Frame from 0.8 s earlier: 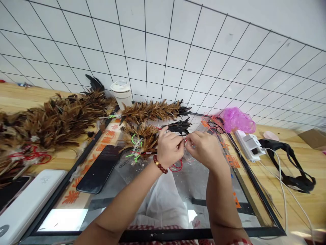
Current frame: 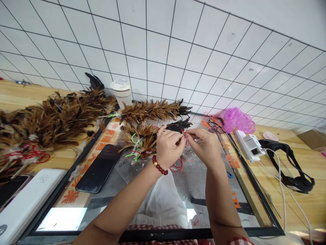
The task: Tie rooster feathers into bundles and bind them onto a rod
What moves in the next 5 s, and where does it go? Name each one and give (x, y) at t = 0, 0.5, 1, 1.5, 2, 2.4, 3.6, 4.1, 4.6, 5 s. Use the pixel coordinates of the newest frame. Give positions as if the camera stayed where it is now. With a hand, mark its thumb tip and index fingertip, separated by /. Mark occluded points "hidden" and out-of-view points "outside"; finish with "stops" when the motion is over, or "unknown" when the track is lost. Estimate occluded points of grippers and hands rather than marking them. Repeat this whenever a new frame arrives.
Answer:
small brown feather tuft: (182, 137) (179, 139) (182, 137) (180, 131) (179, 131) (178, 130) (186, 137) (195, 139) (182, 146) (162, 129)
left hand: (183, 137)/(185, 142) (182, 138)/(184, 142) (184, 137)/(186, 141) (183, 132)/(182, 133) (182, 132)/(180, 133) (180, 131)/(179, 132) (189, 137)/(187, 141) (185, 139)/(185, 134) (190, 139)/(188, 144) (163, 120)/(163, 121)
right hand: (188, 135)/(185, 135) (196, 131)/(195, 131) (190, 134)/(187, 134) (201, 131)/(201, 132) (193, 137)/(192, 140) (187, 134)/(184, 131) (188, 133)/(185, 129) (203, 131)/(202, 133) (187, 136)/(186, 137) (183, 142)/(180, 143)

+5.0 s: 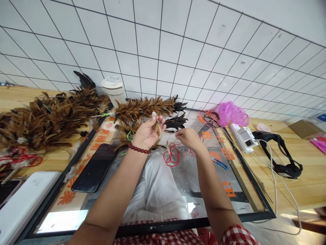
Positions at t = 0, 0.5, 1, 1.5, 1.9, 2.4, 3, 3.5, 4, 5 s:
red cord: (172, 155) (172, 157) (171, 149) (169, 153) (167, 153) (166, 152) (172, 152) stops
small brown feather tuft: (157, 125) (158, 125) (165, 128) (172, 132) (161, 127) (163, 127) (173, 132) stops
left hand: (157, 117)/(157, 117) (159, 118)/(158, 118) (169, 121)/(168, 124) (178, 127)/(176, 131) (167, 119)/(166, 122) (169, 121)/(168, 124) (179, 127)/(177, 130) (179, 128)/(177, 134) (181, 128)/(178, 136) (177, 125)/(175, 133)
right hand: (179, 137)/(176, 138) (171, 150)/(167, 153) (175, 139)/(176, 140) (176, 128)/(175, 130) (183, 142)/(180, 145) (175, 140)/(174, 140) (177, 127)/(178, 128) (178, 127)/(174, 125) (178, 125)/(175, 125) (178, 126)/(173, 122)

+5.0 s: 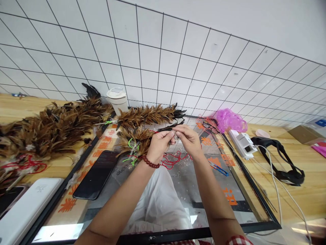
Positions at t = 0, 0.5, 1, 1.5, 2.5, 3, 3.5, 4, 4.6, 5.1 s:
red cord: (173, 159) (173, 159) (172, 158) (173, 159) (174, 157) (171, 159) (188, 157) (192, 160) (181, 159) (183, 158)
small brown feather tuft: (173, 136) (175, 138) (177, 138) (173, 137) (172, 137) (160, 131) (182, 151) (191, 155) (181, 144) (185, 142)
left hand: (176, 132)/(175, 140) (178, 134)/(176, 142) (181, 137)/(181, 139) (178, 133)/(175, 139) (176, 132)/(176, 135) (164, 123)/(163, 126) (191, 145)/(188, 150) (196, 159)/(193, 164) (180, 142)/(180, 148) (185, 140)/(186, 147)
right hand: (177, 133)/(172, 129) (178, 134)/(174, 129) (177, 133)/(177, 136) (178, 135)/(171, 128) (188, 138)/(188, 138) (204, 156)/(203, 158) (200, 145)/(199, 147) (187, 148)/(188, 151) (186, 146)/(184, 149) (190, 141)/(185, 135)

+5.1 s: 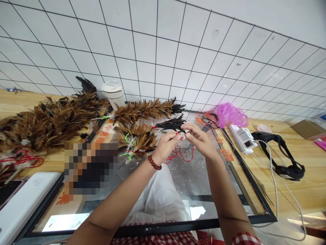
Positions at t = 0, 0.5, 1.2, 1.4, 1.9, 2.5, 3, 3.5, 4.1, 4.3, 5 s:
red cord: (179, 153) (176, 154) (180, 153) (186, 154) (185, 153) (186, 155) (179, 153) (176, 154) (174, 157) (175, 158) (171, 154)
small brown feather tuft: (181, 136) (174, 130) (177, 145) hidden hidden hidden (180, 137) (176, 139) (176, 140) (178, 140) (172, 136)
left hand: (181, 135)/(182, 142) (174, 129)/(173, 133) (179, 142)/(176, 145) (185, 145)/(180, 151) (181, 144)/(180, 150) (181, 147)/(179, 152) (183, 137)/(181, 141) (177, 137)/(178, 138) (176, 135)/(179, 135) (176, 135)/(179, 135) (172, 127)/(170, 131)
right hand: (186, 135)/(181, 130) (177, 138)/(179, 141) (185, 135)/(189, 141) (182, 137)/(187, 143) (182, 140)/(180, 139) (180, 142)/(178, 144) (184, 136)/(184, 139) (180, 138)/(179, 139) (180, 139)/(177, 143) (180, 135)/(178, 134) (180, 136)/(180, 140)

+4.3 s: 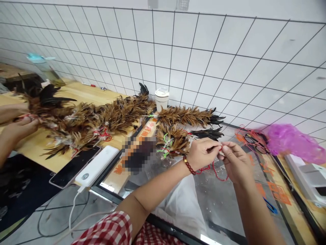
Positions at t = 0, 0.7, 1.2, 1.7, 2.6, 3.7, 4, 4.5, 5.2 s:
red cord: (213, 169) (208, 164) (205, 165) (205, 163) (200, 163) (198, 154) (237, 168) (296, 213) (296, 213)
small brown feather tuft: (221, 152) (214, 146) (208, 146) (221, 144) (232, 157) (211, 159) hidden hidden hidden
left hand: (219, 146)/(223, 147) (216, 137)/(213, 140) (210, 139)/(209, 142) (216, 141)/(210, 137) (185, 145)/(186, 143) (197, 156)/(197, 156) (195, 155)/(197, 151) (194, 174)/(195, 172) (210, 180)/(204, 178)
right hand: (224, 148)/(222, 145) (223, 148)/(222, 152) (211, 152)/(215, 143) (230, 152)/(228, 149) (226, 165)/(229, 168) (206, 162)/(205, 159) (252, 168)/(253, 167) (319, 207)/(325, 203) outside

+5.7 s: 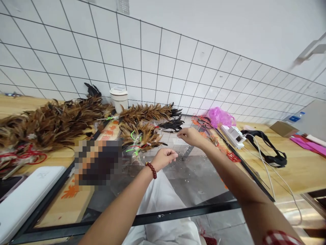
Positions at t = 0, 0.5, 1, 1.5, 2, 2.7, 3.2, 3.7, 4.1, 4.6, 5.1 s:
black feather bundle with red tie: (171, 125) (175, 119) (175, 129) (172, 127) (173, 133) (152, 127) (163, 127) (158, 131) (155, 132) (159, 135) (156, 138)
black feather bundle with pale string: hidden (177, 120) (180, 127) (191, 133) (183, 149) stops
left hand: (179, 155)/(177, 159) (179, 154)/(176, 158) (177, 149)/(176, 150) (171, 146)/(172, 146) (169, 147)/(171, 150) (161, 139)/(162, 143) (168, 143)/(170, 142) (167, 142)/(167, 142) (167, 143)/(165, 143) (172, 147)/(169, 147) (173, 146)/(172, 148)
right hand: (181, 135)/(177, 137) (169, 125)/(164, 124) (179, 146)/(170, 143) (188, 142)/(180, 137) (182, 132)/(176, 127) (180, 128)/(178, 129) (171, 149)/(170, 145) (175, 145)/(176, 147) (181, 141)/(182, 143) (182, 146)/(183, 148) (187, 139)/(188, 139)

